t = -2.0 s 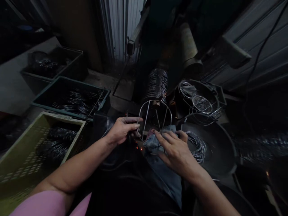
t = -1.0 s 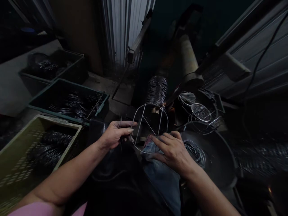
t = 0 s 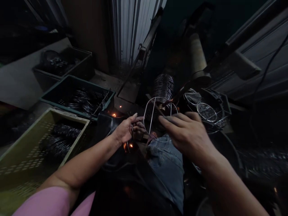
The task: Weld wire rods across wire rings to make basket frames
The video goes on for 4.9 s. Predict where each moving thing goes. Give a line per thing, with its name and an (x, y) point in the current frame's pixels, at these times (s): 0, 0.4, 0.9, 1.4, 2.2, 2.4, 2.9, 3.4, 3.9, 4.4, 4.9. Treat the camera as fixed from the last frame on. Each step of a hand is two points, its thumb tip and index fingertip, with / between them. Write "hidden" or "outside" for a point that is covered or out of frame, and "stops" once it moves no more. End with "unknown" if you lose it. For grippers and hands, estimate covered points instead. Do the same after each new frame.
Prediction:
wire ring with two crossbars: (161, 119) (158, 132) (159, 135) (164, 123) (169, 129) (172, 128) (176, 125) hidden hidden hidden hidden
steel wire ring: hidden hidden hidden hidden hidden hidden hidden (133, 128) (141, 132) (161, 140) (160, 137)
straight wire rod: (156, 106) (141, 108) (176, 118) hidden hidden hidden hidden (185, 115) (165, 119) (186, 122) (169, 131)
left hand: (137, 114)/(145, 119) (121, 117)/(138, 122) (145, 127)/(146, 123) (150, 115)/(151, 111) (165, 118)/(164, 112) (168, 117)/(170, 110) (172, 112)/(172, 108) (125, 109)/(135, 109) (125, 122)/(130, 112) (145, 143)/(148, 136) (151, 138)/(151, 127)
right hand: (165, 127)/(158, 119) (151, 122)/(150, 123) (168, 124)/(168, 128) (173, 111)/(172, 113) (180, 121)/(181, 122) (184, 120)/(185, 120) (188, 116)/(189, 119) (172, 118)/(170, 120) (156, 127)/(155, 124) (177, 132)/(176, 127) (154, 162)/(156, 143)

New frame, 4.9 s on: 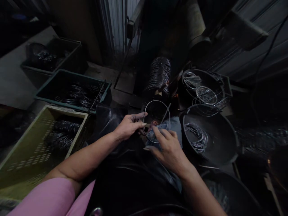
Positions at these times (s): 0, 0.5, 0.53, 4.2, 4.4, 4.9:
steel wire ring: (157, 121) (168, 118) (169, 117) (156, 115) (152, 115) (153, 117)
straight wire rod: (166, 115) (160, 108) (161, 108) (149, 111) (144, 113) (143, 114)
bunch of straight wire rods: hidden hidden hidden (195, 121) (179, 119) (151, 114)
left hand: (147, 123)/(147, 113) (153, 120)/(154, 111) (154, 120)/(155, 110) (146, 119)/(144, 109) (140, 117)/(140, 108) (137, 118)/(140, 109)
right hand: (151, 145)/(152, 127) (151, 135)/(150, 120) (151, 135)/(150, 120) (183, 140)/(178, 130) (169, 143)/(168, 126) (161, 136)/(154, 126)

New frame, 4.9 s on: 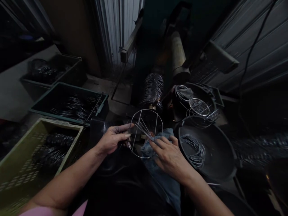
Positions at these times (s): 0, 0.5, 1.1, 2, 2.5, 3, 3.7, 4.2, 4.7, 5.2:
steel wire ring: (147, 134) (148, 126) (149, 121) (148, 122) (148, 137) (152, 124) (157, 128) (163, 125) hidden hidden
straight wire rod: (137, 130) (138, 124) (141, 119) hidden hidden hidden hidden hidden hidden hidden
bunch of straight wire rods: (145, 130) (147, 123) (149, 118) (120, 114) (164, 119) (166, 106) (170, 113) (178, 112) (174, 107) (188, 152)
left hand: (131, 135)/(134, 125) (132, 127)/(135, 118) (134, 122)/(137, 114) (116, 122)/(131, 127) (135, 131)/(137, 125) (138, 118)/(139, 113) (144, 118)/(147, 113) (151, 114)/(154, 109) (126, 125)/(130, 117) (149, 165)/(155, 156)
right hand: (156, 154)/(148, 142) (156, 145)/(149, 133) (159, 141)/(153, 129) (132, 122)/(133, 125) (159, 129)/(160, 131) (159, 113)/(163, 115) (170, 120)/(170, 124) (178, 118)/(179, 121) (164, 116)/(163, 115) (180, 167)/(181, 160)

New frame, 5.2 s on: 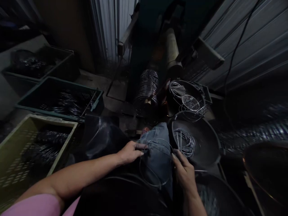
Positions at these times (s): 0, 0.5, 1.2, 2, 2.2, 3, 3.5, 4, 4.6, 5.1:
steel wire ring: (156, 163) (161, 168) (149, 144) (139, 114) (142, 122) (148, 125) (147, 124) (149, 125) (156, 121) (158, 117)
bunch of straight wire rods: (180, 142) (201, 151) (152, 144) (122, 148) (122, 151) (152, 125) (152, 120) (144, 123) (142, 117) (144, 113)
left hand: (145, 154)/(150, 147) (146, 165)/(153, 149) (136, 144)/(141, 134) (130, 118)/(129, 110) (133, 125)/(133, 116) (138, 127)/(138, 118) (136, 127)/(137, 118) (137, 127)/(138, 118) (143, 124)/(145, 115) (146, 119)/(147, 112)
right hand: (173, 156)/(174, 150) (196, 167)/(193, 159) (163, 157)/(159, 149) (137, 163)/(129, 162) (134, 162)/(124, 161) (155, 146)/(148, 136) (152, 142)/(147, 132) (144, 151)/(141, 130) (144, 139)/(142, 126) (147, 134)/(143, 122)

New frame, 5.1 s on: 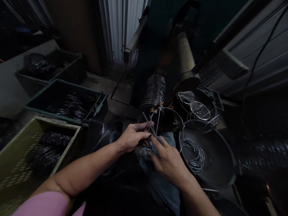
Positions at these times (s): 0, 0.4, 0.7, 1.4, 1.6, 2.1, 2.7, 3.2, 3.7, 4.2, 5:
steel wire ring: (166, 131) (169, 129) (168, 130) (144, 139) (146, 136) (149, 129) (151, 126) (149, 127) (143, 140) (151, 135) (155, 128)
bunch of straight wire rods: (150, 125) (152, 120) (150, 123) (142, 137) (144, 133) (148, 127) (151, 122) (121, 113) (157, 122) (166, 116) (169, 111)
left hand: (152, 134)/(154, 124) (155, 130)/(157, 119) (152, 131)/(156, 120) (128, 140)/(132, 129) (128, 137)/(133, 126) (133, 131)/(136, 120) (135, 126)/(139, 117) (126, 126)/(135, 130) (124, 137)/(129, 130) (137, 132)/(138, 125) (140, 124)/(141, 118)
right hand: (153, 151)/(149, 135) (157, 146)/(152, 132) (155, 150)/(151, 135) (150, 161)/(145, 147) (152, 158)/(147, 145) (155, 151)/(151, 136) (160, 147)/(155, 131) (141, 132)/(133, 126) (157, 137)/(155, 137) (162, 124)/(163, 128) (164, 115)/(167, 118)

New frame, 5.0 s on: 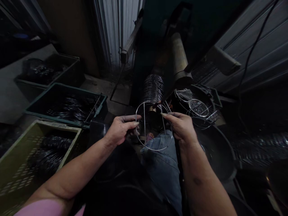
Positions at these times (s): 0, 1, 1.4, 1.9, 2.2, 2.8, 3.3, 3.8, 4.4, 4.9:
steel wire ring: (154, 126) (164, 128) (164, 128) (163, 129) (164, 128) hidden hidden hidden hidden hidden
bunch of straight wire rods: (167, 109) (180, 114) (179, 115) (179, 117) (180, 116) (177, 115) (169, 109) (170, 109) hidden hidden
left hand: (140, 123)/(141, 117) (159, 122)/(158, 116) (157, 121)/(158, 114) (156, 123)/(157, 117) (158, 121)/(158, 114) (134, 125)/(132, 112) (138, 112)/(135, 101) (138, 112)/(134, 102) (138, 155)/(139, 148) (135, 153)/(135, 146)
right hand: (162, 113)/(165, 116) (179, 121)/(181, 122) (179, 121)/(180, 123) (178, 124)/(180, 124) (179, 122)/(181, 124) (170, 120)/(168, 121) (161, 117)/(163, 115) (162, 115)/(164, 113) (205, 211)/(205, 206) (203, 154)/(209, 150)

